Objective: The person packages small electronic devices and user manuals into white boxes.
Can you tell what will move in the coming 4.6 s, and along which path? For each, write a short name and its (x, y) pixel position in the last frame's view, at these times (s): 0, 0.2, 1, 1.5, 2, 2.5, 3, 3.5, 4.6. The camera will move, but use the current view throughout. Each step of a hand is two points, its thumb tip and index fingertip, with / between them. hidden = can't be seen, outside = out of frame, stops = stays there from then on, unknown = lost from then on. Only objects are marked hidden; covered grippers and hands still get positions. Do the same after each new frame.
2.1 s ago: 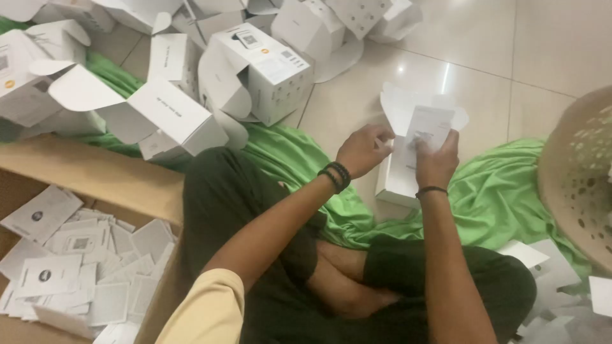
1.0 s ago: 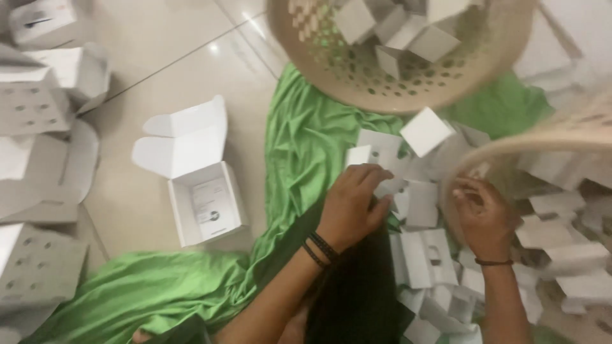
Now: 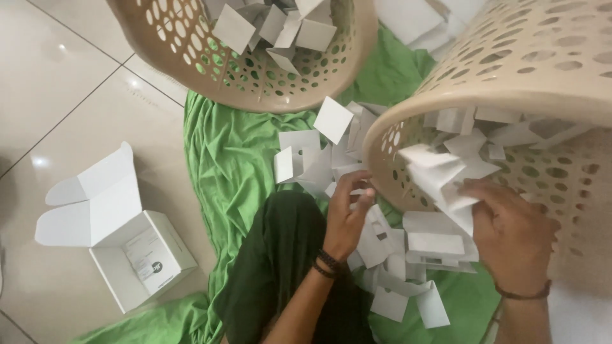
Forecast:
white product box with hinged lid: (139, 253) (139, 253) (139, 253) (160, 278) (162, 258) (162, 258) (162, 258) (162, 258) (177, 268)
folded white slotted cardboard insert: (442, 182) (360, 224) (164, 276) (172, 268) (167, 260) (167, 260) (167, 260) (167, 260) hidden
white cardboard cover insert with round holes: hidden hidden hidden hidden (262, 89) (284, 73) (141, 169) (83, 278) (145, 293)
left hand: (377, 192)/(370, 176) (286, 200)/(311, 169) (142, 283)/(130, 274) (151, 284)/(138, 277) (199, 202)/(184, 187) (244, 169)/(232, 154) (150, 190)/(134, 182) (118, 285)/(89, 261) (163, 304)/(129, 269)
right hand: (481, 203)/(466, 188) (410, 212)/(386, 209) (165, 260)/(154, 261) (171, 249)/(166, 251) (220, 135)/(218, 132) (294, 91)/(292, 80) (183, 233)/(158, 201) (136, 237)/(138, 192) (193, 266)/(174, 258)

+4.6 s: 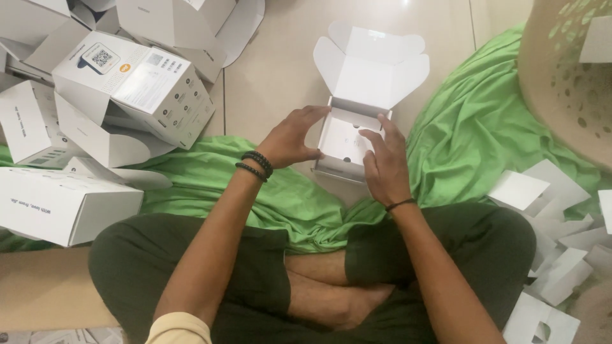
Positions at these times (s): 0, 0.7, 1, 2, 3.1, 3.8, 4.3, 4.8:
white product box with hinged lid: (351, 141) (343, 145) (346, 143) (359, 126) (362, 135) (359, 135) (369, 115) (372, 116)
left hand: (321, 157)/(328, 107) (323, 147)/(319, 94) (324, 101)/(293, 82) (308, 89)/(327, 85) (326, 96)/(333, 97) (325, 115)/(320, 110) (331, 99)/(331, 95) (337, 102)/(334, 83)
right hand: (371, 153)/(364, 133) (364, 173)/(364, 120) (392, 101)/(408, 87) (445, 87)/(404, 84) (425, 95)/(393, 97) (396, 117)/(395, 109) (425, 98)/(415, 88) (421, 104)/(419, 92)

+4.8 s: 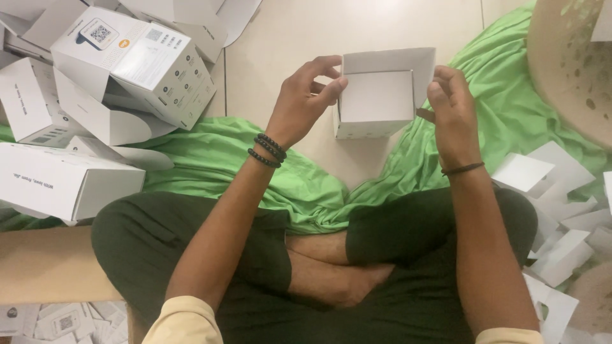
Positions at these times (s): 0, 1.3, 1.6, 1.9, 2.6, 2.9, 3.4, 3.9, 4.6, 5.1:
white product box with hinged lid: (380, 97) outside hidden hidden hidden hidden hidden hidden hidden hidden
white product box with hinged lid: (175, 14) (175, 14) (175, 14) (175, 14) outside outside (339, 60) (339, 100) (368, 90) (368, 90)
left hand: (343, 81)/(339, 60) (330, 94)/(327, 73) (332, 88)/(327, 71) (331, 83)/(324, 63) outside outside (197, 29)/(208, 23) (274, 90)/(273, 63) (39, 207)/(14, 179) (94, 287)/(73, 274)
right hand: (435, 85)/(432, 71) (346, 77)/(362, 16) (334, 95)/(344, 32) (337, 94)/(350, 35) (331, 114)/(346, 63) (359, 118)/(373, 79) (380, 96)/(396, 64) (364, 133)/(371, 115) (196, 187)/(175, 157) (61, 327)/(52, 326)

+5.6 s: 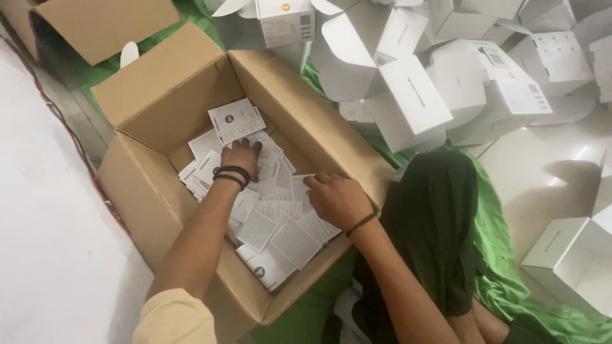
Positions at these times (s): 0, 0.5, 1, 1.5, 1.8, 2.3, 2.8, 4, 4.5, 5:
bunch of paper manuals: hidden (289, 148) (297, 168) (297, 168) (297, 168) (299, 167) (296, 179) (315, 176) (329, 181) (502, 186)
left hand: (254, 180)/(259, 145) (280, 158)/(282, 154) (223, 177)/(221, 152) (224, 186)/(214, 149) (218, 164)/(218, 154) (252, 147)/(249, 142) (275, 152)/(270, 146) (249, 162)/(241, 155) (254, 135)/(251, 134) (448, 176)/(439, 168)
right hand: (311, 196)/(309, 185) (309, 179)/(318, 151) (320, 176)/(321, 170) (319, 175)/(323, 173) (318, 173)/(323, 174) (317, 174)/(319, 165) (311, 181)/(318, 173) (332, 162)/(336, 160) (340, 161)/(342, 157) (491, 170)/(484, 161)

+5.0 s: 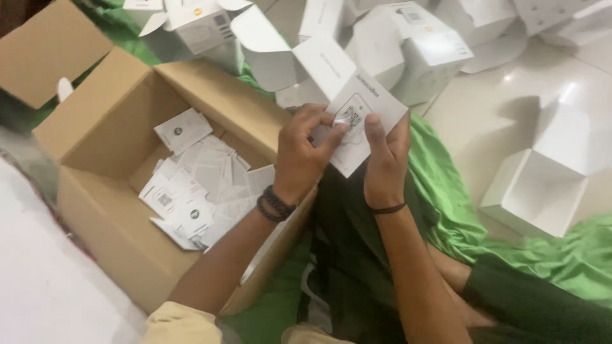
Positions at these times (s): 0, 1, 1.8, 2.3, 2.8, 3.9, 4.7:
white product box with hinged lid: (537, 186) (537, 186) (537, 186) (537, 186) (537, 186) (520, 171) (533, 160)
bunch of paper manuals: (360, 122) (605, 176) outside outside hidden hidden hidden
folded white slotted cardboard insert: hidden hidden outside outside outside (529, 170) (533, 169)
left hand: (345, 129)/(338, 125) (569, 188)/(586, 171) outside outside outside (528, 180)/(536, 147) outside
right hand: (376, 113)/(374, 107) (539, 184)/(566, 168) outside outside outside (545, 171)/(544, 169) outside

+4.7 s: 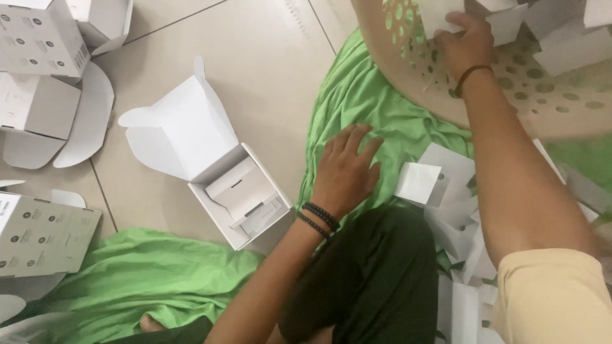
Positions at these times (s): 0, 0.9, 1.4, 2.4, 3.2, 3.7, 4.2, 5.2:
white product box with hinged lid: (237, 193) (237, 193) (237, 193) (251, 208) (255, 206) (252, 200) (256, 203) (253, 193)
white cardboard cover insert with round holes: (445, 17) (232, 175) (245, 216) (240, 218) (243, 215) (242, 200) (251, 207) hidden
left hand: (377, 166)/(380, 139) (205, 199)/(185, 168) (221, 230)/(199, 188) (238, 241)/(210, 190) (242, 242)/(216, 195) (231, 215)/(217, 194) (163, 174)/(181, 146) (173, 180)/(210, 168)
right hand: (439, 32)/(447, 21) (296, 200)/(304, 182) (267, 158)/(255, 151) (255, 186)/(256, 182) (263, 205)/(259, 190) (270, 225)/(267, 170) (283, 139)/(268, 125) (277, 151)/(259, 155)

